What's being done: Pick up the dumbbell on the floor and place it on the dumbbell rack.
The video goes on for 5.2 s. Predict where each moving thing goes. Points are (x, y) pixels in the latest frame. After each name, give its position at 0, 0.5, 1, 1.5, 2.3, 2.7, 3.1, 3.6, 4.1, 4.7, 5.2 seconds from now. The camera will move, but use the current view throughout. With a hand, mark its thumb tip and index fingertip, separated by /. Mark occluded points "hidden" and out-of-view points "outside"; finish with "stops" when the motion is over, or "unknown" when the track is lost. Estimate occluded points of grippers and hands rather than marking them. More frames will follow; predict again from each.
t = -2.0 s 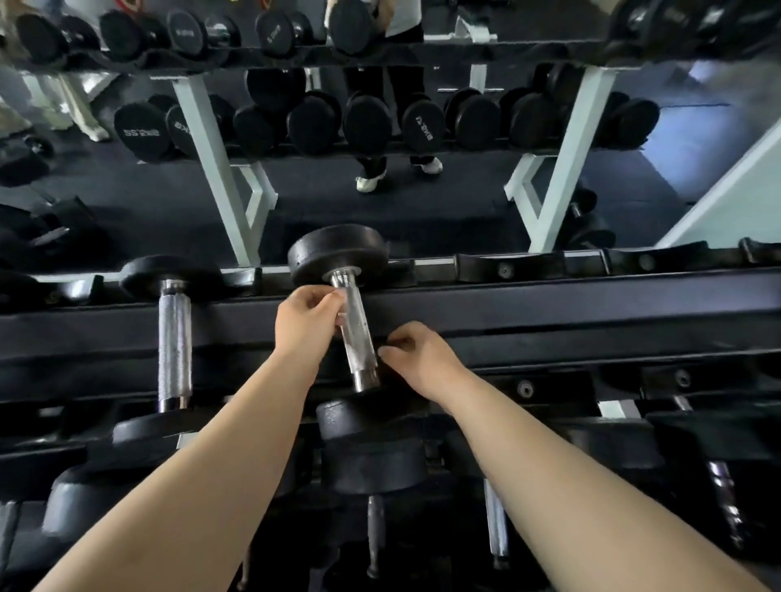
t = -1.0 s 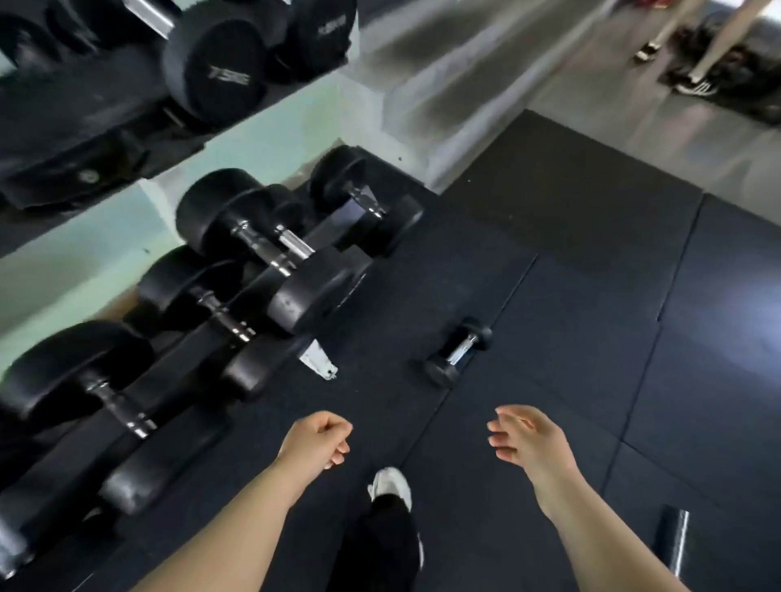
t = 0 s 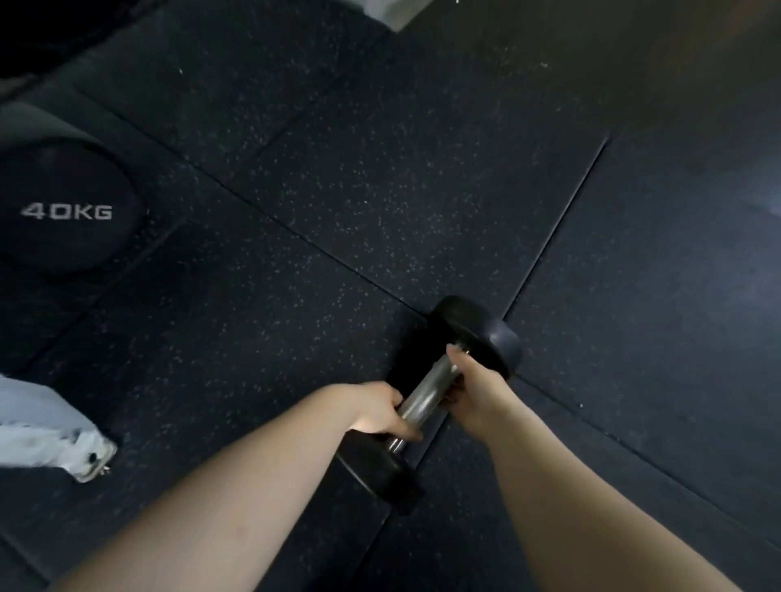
left hand: (425, 439)/(402, 429) (418, 451)/(408, 412) unknown
right hand: (439, 351)/(433, 361) (429, 367)/(432, 369) unknown

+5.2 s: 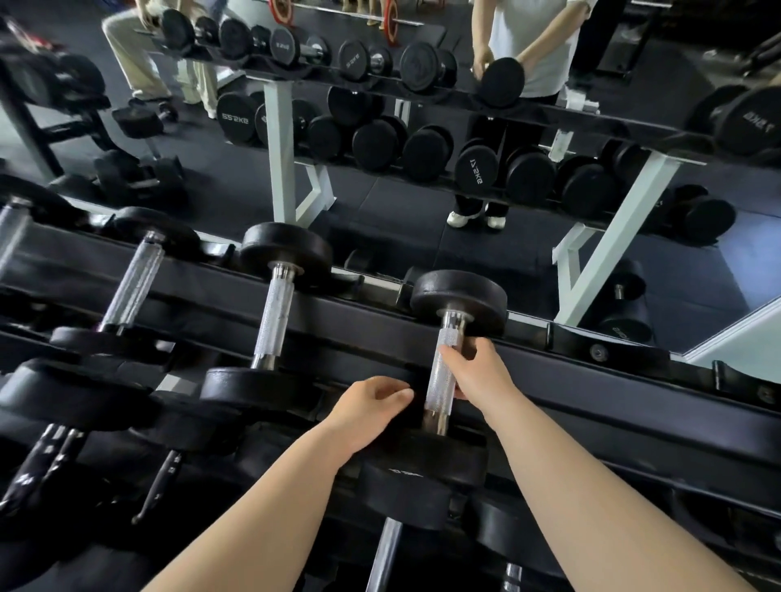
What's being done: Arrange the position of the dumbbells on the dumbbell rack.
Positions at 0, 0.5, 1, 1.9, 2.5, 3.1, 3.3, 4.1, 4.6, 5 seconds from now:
left hand: (412, 387)/(414, 384) (251, 390)/(236, 342) (213, 404)/(237, 357) (184, 401)/(210, 348) (60, 336)/(51, 311) (86, 343)/(99, 320) (84, 343)/(86, 320) (75, 344)/(61, 321) (71, 345)/(52, 320) outside
right hand: (438, 345)/(454, 340) (298, 302)/(322, 293) (252, 291)/(254, 292) (263, 296)/(289, 302) (109, 245)/(120, 232) (114, 255)/(162, 268) (116, 241)/(114, 250) (135, 238)/(143, 260) (136, 241)/(148, 261) (127, 235)/(121, 244)

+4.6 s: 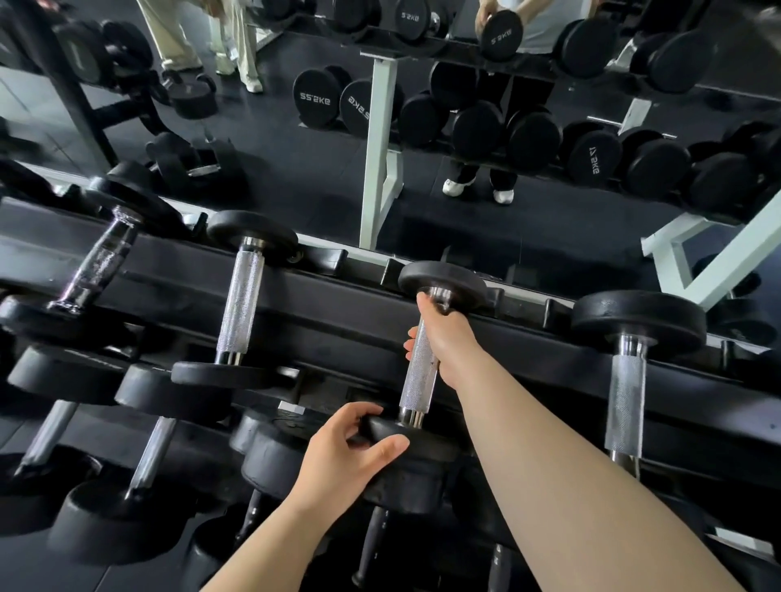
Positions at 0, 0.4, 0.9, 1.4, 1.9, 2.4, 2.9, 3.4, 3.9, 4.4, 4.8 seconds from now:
left hand: (403, 439)/(391, 414) (333, 420)/(334, 414) (210, 373)/(186, 341) (217, 375)/(182, 346) (207, 373)/(188, 346) (100, 410)/(96, 384) (8, 329)/outside (21, 333)/(5, 290) (21, 334)/(1, 291) outside outside
right hand: (416, 294)/(415, 314) (445, 297)/(448, 311) (203, 278)/(226, 293) (237, 292)/(236, 291) (228, 280)/(239, 291) (241, 276)/(275, 264) (61, 241)/(115, 249) (88, 253)/(112, 247) (85, 248)/(125, 247) (59, 208)/(91, 195) outside

